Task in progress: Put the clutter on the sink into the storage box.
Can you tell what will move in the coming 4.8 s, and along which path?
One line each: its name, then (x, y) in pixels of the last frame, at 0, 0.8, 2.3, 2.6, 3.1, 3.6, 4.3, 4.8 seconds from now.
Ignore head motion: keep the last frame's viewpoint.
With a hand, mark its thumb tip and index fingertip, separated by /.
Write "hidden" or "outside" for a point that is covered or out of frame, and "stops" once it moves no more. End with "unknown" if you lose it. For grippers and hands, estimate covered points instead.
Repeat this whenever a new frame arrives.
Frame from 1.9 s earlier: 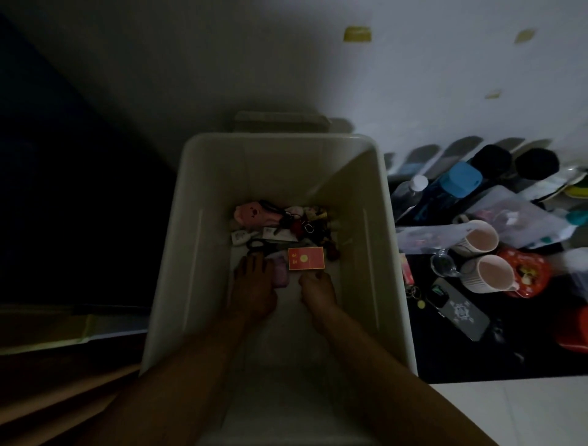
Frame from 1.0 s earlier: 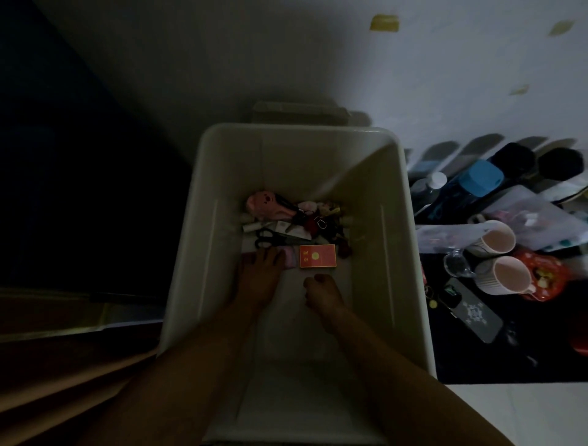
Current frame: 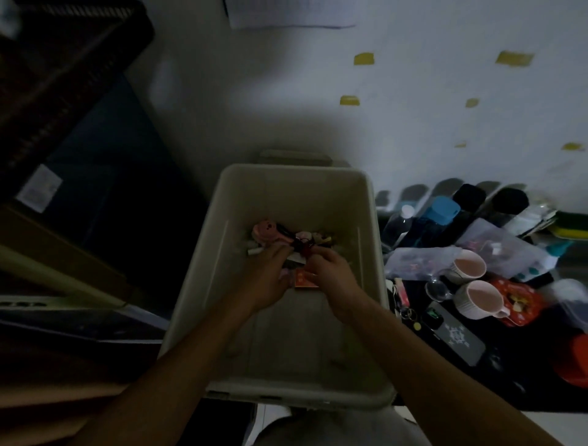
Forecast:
grey phone case: (454, 334) (454, 334) (454, 329) (464, 313) (444, 253) (336, 227) (283, 253) (282, 271)
left hand: (291, 275)/(292, 248) (490, 272)/(491, 246) (451, 322)/(446, 314) (465, 300)/(460, 295) (448, 240)/(443, 220) (313, 228)/(309, 215) (264, 250)/(262, 248) (269, 275)/(262, 269)
right hand: (311, 261)/(307, 251) (491, 270)/(487, 255) (497, 342)/(496, 336) (510, 324)/(510, 316) (503, 259)/(506, 247) (397, 224)/(404, 204) (306, 258)/(301, 237) (283, 260)/(289, 249)

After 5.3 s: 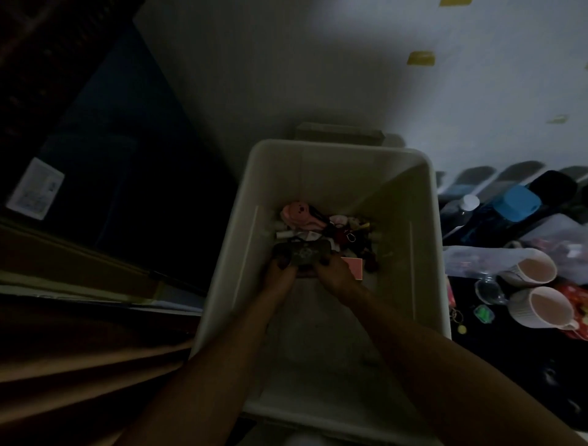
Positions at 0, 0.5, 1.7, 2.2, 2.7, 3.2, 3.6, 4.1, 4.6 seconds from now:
grey phone case: (302, 254) (302, 254) (298, 252) (280, 246) stops
pink strap keychain: (450, 292) (450, 292) (450, 292) (450, 292) (450, 292) (450, 292) (448, 288) (460, 307) (461, 330)
left hand: (294, 262)/(294, 259) (305, 269)/(301, 268) (312, 273)/(309, 269) (378, 252)/(382, 235) (545, 283)/(539, 251) (497, 326)/(495, 304) (484, 336)/(477, 314) (480, 330)/(470, 316) (471, 328)/(458, 316)
right hand: (313, 259)/(313, 253) (309, 273)/(320, 255) (315, 279)/(319, 255) (414, 261)/(400, 244) (549, 295)/(532, 274) (482, 316)/(469, 314) (452, 317)/(439, 304) (486, 330)/(473, 324) (504, 342)/(488, 329)

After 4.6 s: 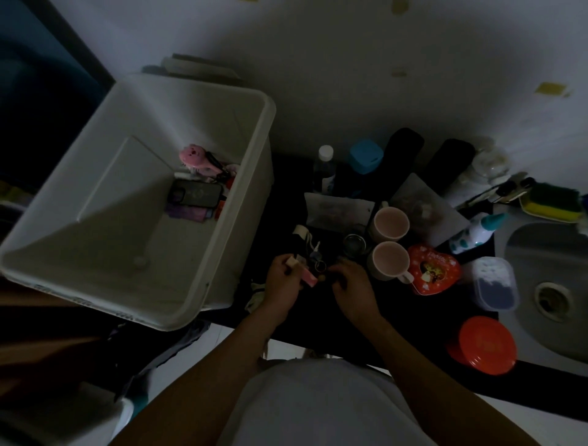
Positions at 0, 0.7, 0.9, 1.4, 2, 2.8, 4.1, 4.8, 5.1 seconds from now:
pink strap keychain: (302, 271) (295, 295) (296, 299) (287, 296) (310, 249) (209, 164) (215, 188) (222, 197) (219, 196)
green charm keychain with rings: (319, 265) (320, 272) (319, 270) (330, 278) (341, 241) (222, 149) (232, 189) (240, 191) (235, 188)
left hand: (300, 266)/(297, 257) (294, 289)/(295, 280) (294, 292)/(296, 283) (287, 291)/(290, 281) (310, 235)/(314, 231) (190, 140)/(199, 134) (213, 177)/(217, 191) (211, 196)/(213, 196) (206, 195)/(209, 193)
right hand: (338, 285)/(328, 273) (324, 286)/(326, 280) (318, 284)/(319, 268) (322, 279)/(323, 281) (348, 233)/(342, 243) (228, 126)/(216, 144) (220, 185)/(216, 183) (237, 181)/(231, 187) (221, 187)/(228, 188)

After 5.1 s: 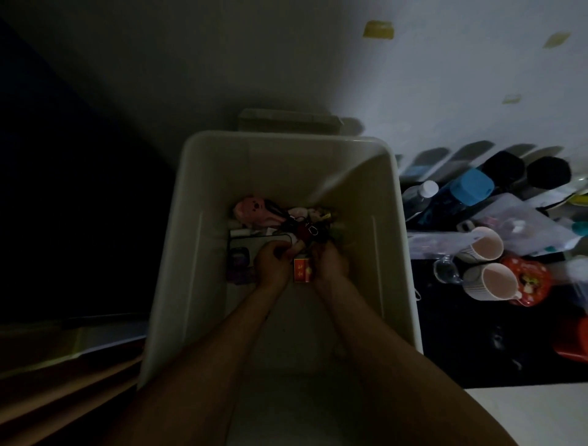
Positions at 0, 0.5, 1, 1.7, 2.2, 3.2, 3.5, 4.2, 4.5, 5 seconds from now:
green charm keychain with rings: (323, 239) (330, 239) (338, 239) stops
black and cream cloth bundle: (402, 345) (402, 345) (402, 345) (402, 345) (405, 300) (398, 303) (415, 282) (503, 234) (478, 205) (351, 215)
left hand: (290, 254)/(290, 250) (280, 245)/(288, 240) (341, 240)/(355, 228) (512, 286)/(538, 272) (434, 321)/(430, 304) (443, 339)/(410, 308) (470, 327)/(442, 293) outside (558, 292)/(586, 219) (377, 288)/(380, 226)
right hand: (315, 244)/(313, 240) (313, 247)/(311, 235) (397, 246)/(392, 212) (535, 280)/(525, 253) (469, 308)/(454, 293) (460, 322)/(447, 313) (476, 295)/(456, 288) outside/(562, 215) outside (471, 230)/(455, 224)

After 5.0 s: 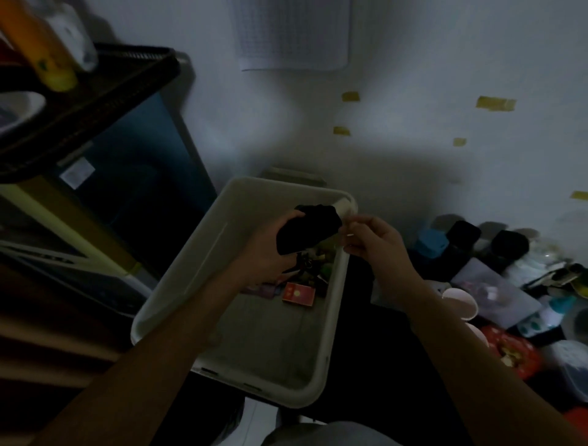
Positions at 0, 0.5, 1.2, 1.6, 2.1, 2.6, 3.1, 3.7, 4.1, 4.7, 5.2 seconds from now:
black and cream cloth bundle: (308, 229) (275, 259) (255, 316) (248, 339) (247, 351) (243, 343) stops
pink ribbed mug: (478, 335) (478, 335) (478, 335) (478, 335) (478, 335) (478, 335) (478, 335) (478, 335) (478, 335) (463, 337) (463, 342)
left hand: (297, 258)/(303, 219) (271, 282)/(272, 245) (243, 326)/(259, 303) (233, 349)/(247, 327) (236, 343)/(243, 338) (248, 317)/(250, 317) (269, 271)/(273, 270) (405, 268)/(406, 244) (463, 309)/(459, 284) (468, 330)/(464, 328) (467, 339)/(467, 328)
right hand: (353, 226)/(344, 221) (287, 248)/(285, 233) (258, 329)/(264, 317) (251, 347)/(264, 340) (258, 357)/(265, 347) (254, 321)/(263, 318) (263, 272)/(254, 268) (404, 264)/(395, 256) (489, 309)/(476, 300) (474, 352)/(471, 342) (485, 353)/(486, 350)

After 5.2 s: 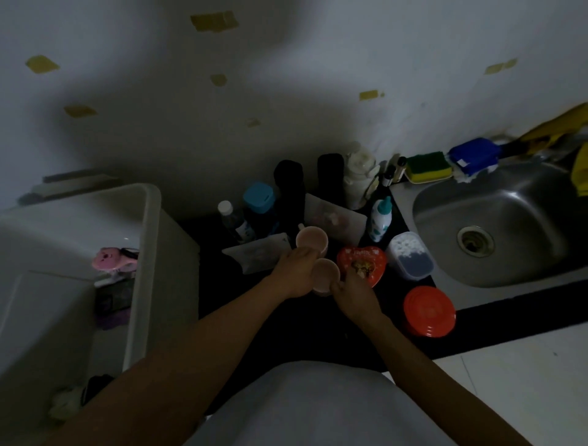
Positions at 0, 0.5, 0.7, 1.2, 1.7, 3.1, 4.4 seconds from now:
pink ribbed mug: (323, 276) (323, 296) (322, 296) (323, 297) (331, 287) (80, 251) (121, 330)
pink ribbed mug: (311, 241) (311, 241) (311, 240) (311, 242) (314, 232) (30, 274) (88, 337)
left hand: (316, 277)/(316, 265) (314, 264)/(314, 259) (319, 263)/(320, 250) (320, 257)/(314, 246) (321, 244)/(315, 242) outside (79, 351)/(86, 337)
right hand: (334, 282)/(338, 276) (331, 296)/(337, 308) (331, 296)/(340, 300) (332, 296)/(335, 298) (340, 285)/(336, 281) (52, 245)/(64, 242) (97, 356)/(121, 341)

